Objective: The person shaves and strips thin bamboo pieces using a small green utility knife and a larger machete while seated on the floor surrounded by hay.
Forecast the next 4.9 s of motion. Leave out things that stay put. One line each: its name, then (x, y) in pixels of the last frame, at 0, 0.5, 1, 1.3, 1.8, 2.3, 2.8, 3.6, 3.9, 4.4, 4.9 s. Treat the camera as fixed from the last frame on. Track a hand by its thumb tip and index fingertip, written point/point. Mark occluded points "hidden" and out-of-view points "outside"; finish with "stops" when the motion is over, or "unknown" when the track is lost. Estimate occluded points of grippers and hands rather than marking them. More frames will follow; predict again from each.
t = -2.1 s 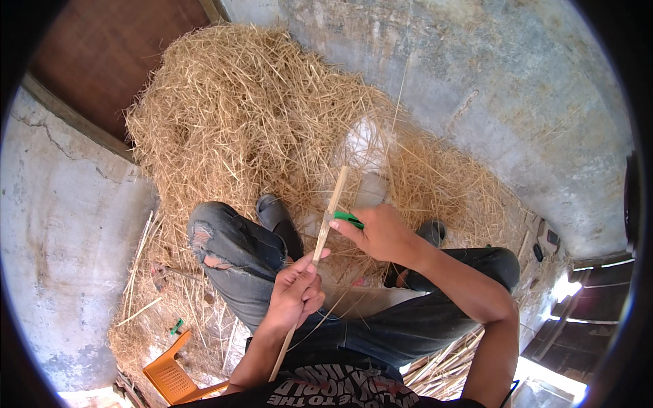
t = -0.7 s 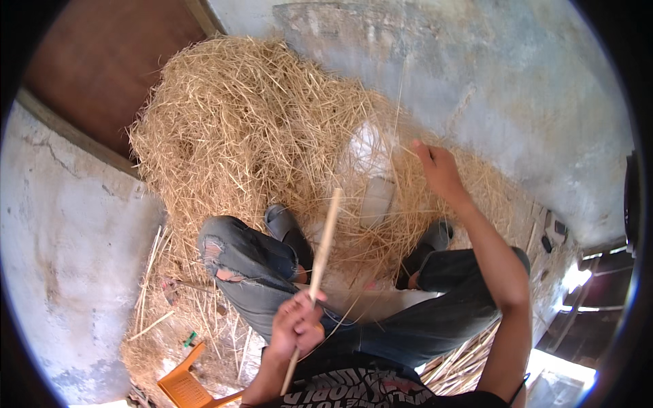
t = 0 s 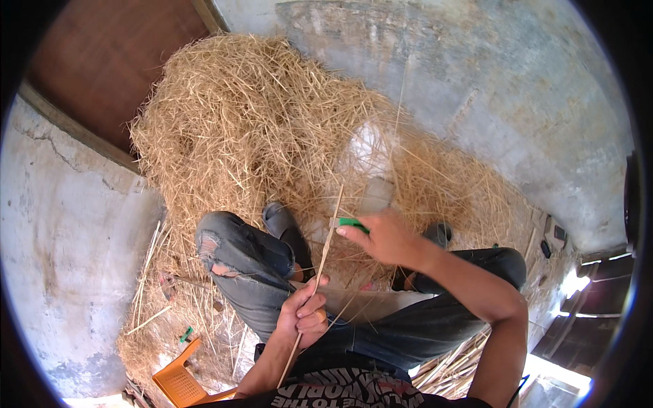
thin bamboo strip: (315, 287) (305, 282) (314, 284) (312, 279) (310, 296) (317, 280) (312, 297) (331, 305) (303, 281) (311, 287) (313, 290)
green utility knife: (358, 225) (393, 179) (353, 236) (354, 222) (467, 116) (359, 231) (438, 146) (429, 151) (367, 216) (354, 228) (373, 213)
left hand: (310, 282)/(323, 281) (300, 285)/(303, 283) (308, 282)/(317, 280) (306, 278)/(316, 272) (310, 300)/(320, 299) (310, 278)/(328, 274) (311, 303)/(329, 300) (325, 322)/(342, 310) (307, 290)/(311, 266) (319, 295)/(323, 273) (318, 301)/(315, 277)
right hand: (343, 234)/(359, 232) (385, 176)/(399, 195) (338, 246)/(360, 244) (337, 232)/(358, 224) (450, 103)/(453, 126) (345, 236)/(367, 242) (417, 138)/(424, 158) (416, 140)/(423, 161) (352, 221)/(375, 231) (348, 222)/(373, 226) (361, 215)/(379, 228)

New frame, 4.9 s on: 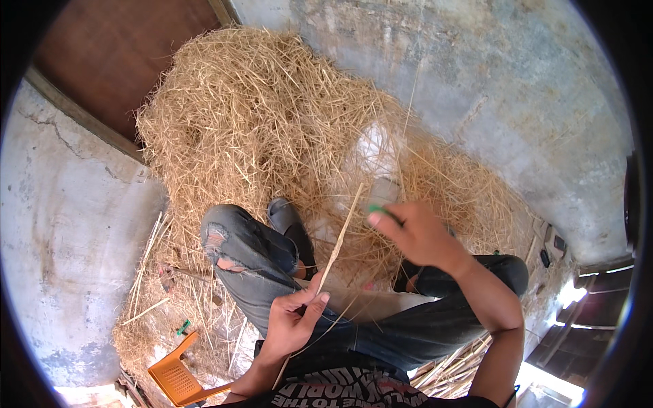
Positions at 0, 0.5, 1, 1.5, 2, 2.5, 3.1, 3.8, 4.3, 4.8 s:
thin bamboo strip: (320, 288) (330, 300) (321, 286) (330, 301) (319, 284) (330, 280) (372, 248) (358, 197) (288, 206) (327, 161)
green utility knife: (386, 213) (416, 177) (362, 246) (438, 153) (359, 236) (409, 187) (453, 156) (483, 150) (461, 219) (491, 207)
left hand: (326, 299)/(323, 275) (328, 307)/(327, 285) (324, 296)/(323, 272) (327, 313)/(336, 291) (318, 290)/(331, 273) (324, 283)/(346, 274) (333, 293)/(346, 299) (305, 300)/(300, 273) (304, 188)/(298, 143) (266, 181)/(273, 151)
right hand: (375, 215)/(390, 228) (400, 178)/(410, 195) (348, 252)/(367, 256) (424, 148)/(430, 173) (351, 241)/(367, 246) (393, 178)/(392, 199) (440, 141)/(429, 150) (494, 122)/(478, 121) (462, 195)/(449, 210) (494, 192)/(476, 194)

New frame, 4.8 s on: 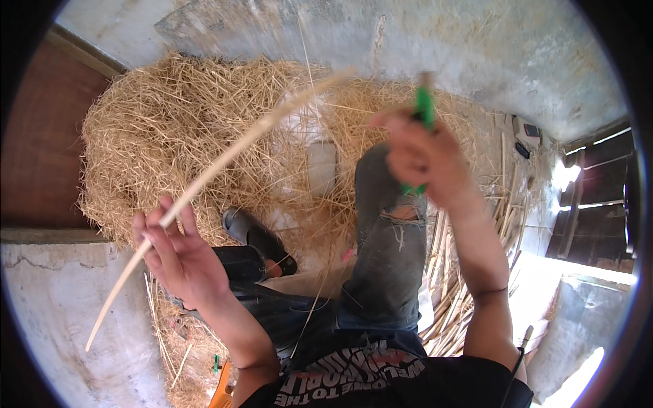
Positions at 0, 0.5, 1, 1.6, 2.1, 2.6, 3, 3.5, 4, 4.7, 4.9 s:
thin bamboo strip: (192, 190) (207, 165) (281, 136) (289, 136) (288, 118) (283, 122) (278, 120) (265, 117) (258, 135) (309, 147) (281, 140)
green utility knife: (420, 133) (462, 178) stops
machete: (194, 316) (194, 316) (194, 316) (194, 316) (194, 316) (188, 315) (177, 316) (164, 329) (76, 278) (152, 306) (142, 179)
left hand: (149, 242)/(141, 214) (264, 165)/(266, 158) (307, 184)/(308, 178) (142, 286)/(137, 273) (207, 303)/(212, 313) (212, 305)/(216, 312) (193, 308)/(197, 305) (167, 329)/(166, 324) (131, 291)/(135, 271) (110, 277)/(143, 257) (81, 210)/(102, 196)
right hand: (399, 122)/(380, 132) (436, 235)/(446, 231) (382, 131)/(386, 99) (277, 125)/(279, 131) (277, 106)/(286, 112) (273, 103)/(281, 110) (268, 111)/(276, 111) (257, 124)/(263, 116) (260, 161)/(264, 149) (310, 174)/(309, 161) (287, 177)/(288, 166)

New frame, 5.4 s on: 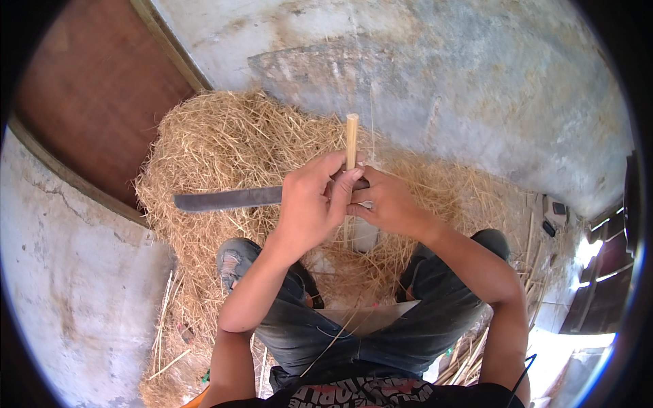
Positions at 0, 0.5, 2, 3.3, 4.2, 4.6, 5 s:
thin bamboo strip: (349, 189) (304, 165) (317, 142) (327, 145) (327, 155) stops
machete: (270, 196) (354, 115) (376, 181) (378, 222) (384, 184) (376, 238) (370, 236)
left hand: (352, 176)/(352, 156) (298, 152)/(297, 145) (305, 111)/(307, 110) (317, 124)/(337, 138) (323, 135)/(334, 149) (311, 136)/(324, 147) (312, 127)/(323, 139)
right hand: (346, 212)/(348, 200) (405, 174)/(407, 160) (376, 241)/(384, 236) (372, 259)/(380, 256) (378, 224)/(386, 222) (374, 255)/(379, 257) (367, 256)/(374, 257)

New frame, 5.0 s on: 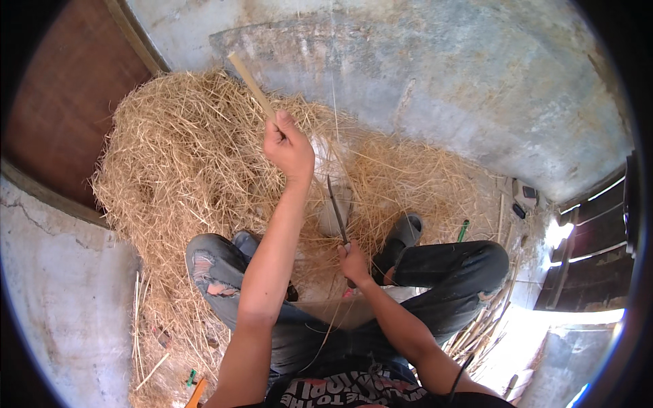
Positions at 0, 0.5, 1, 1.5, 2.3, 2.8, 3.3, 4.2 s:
thin bamboo strip: (292, 143) (289, 142) (307, 133) (317, 135) (289, 137) (289, 141) (298, 141) (240, 181)
machete: (341, 224) (342, 226) (344, 230) (350, 239) (340, 216) (341, 224) (342, 235) (398, 188)
left hand: (280, 112)/(292, 124) (276, 110)/(287, 124) (302, 108)/(310, 122) (301, 108)/(310, 122) (259, 110)/(289, 138) (274, 111)/(292, 122) (290, 106)/(302, 116) (152, 182)/(167, 175)
right hand: (339, 246)/(346, 245) (338, 248)/(346, 246) (345, 252)/(352, 253) (342, 258)/(349, 258) (344, 240)/(349, 240) (343, 243)/(348, 248) (343, 245)/(350, 251) (376, 207)/(380, 214)

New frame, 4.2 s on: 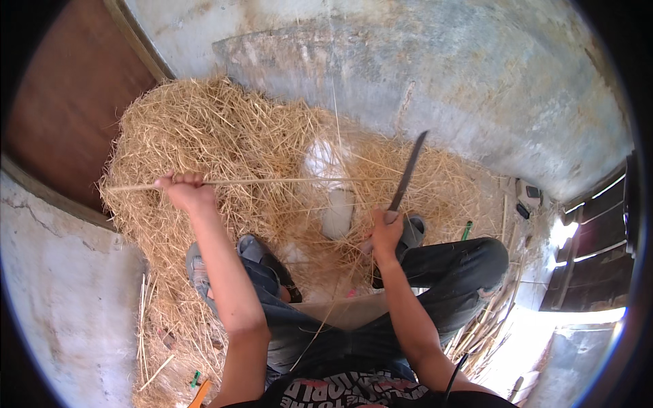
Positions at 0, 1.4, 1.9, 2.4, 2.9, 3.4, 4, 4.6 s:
thin bamboo strip: (245, 182) (334, 151) (332, 180) (311, 199) (295, 151) (280, 178) (270, 182) (268, 179)
machete: (401, 189) (399, 39) (357, 66) (306, 91) (353, 125) (330, 172) (324, 181) (304, 211)
left hand: (159, 182)/(174, 175) (350, 157)/(348, 134) (342, 179)/(329, 155) (294, 137)/(295, 119) (265, 80)/(264, 66) (258, 104)/(258, 88) (242, 116)/(244, 101) (242, 115)/(243, 100)
right hand: (378, 207)/(383, 215) (359, 115)/(384, 83) (333, 154)/(359, 129) (311, 173)/(331, 147) (368, 211)/(369, 187) (347, 259)/(359, 203) (339, 280)/(350, 224) (336, 290)/(339, 238)

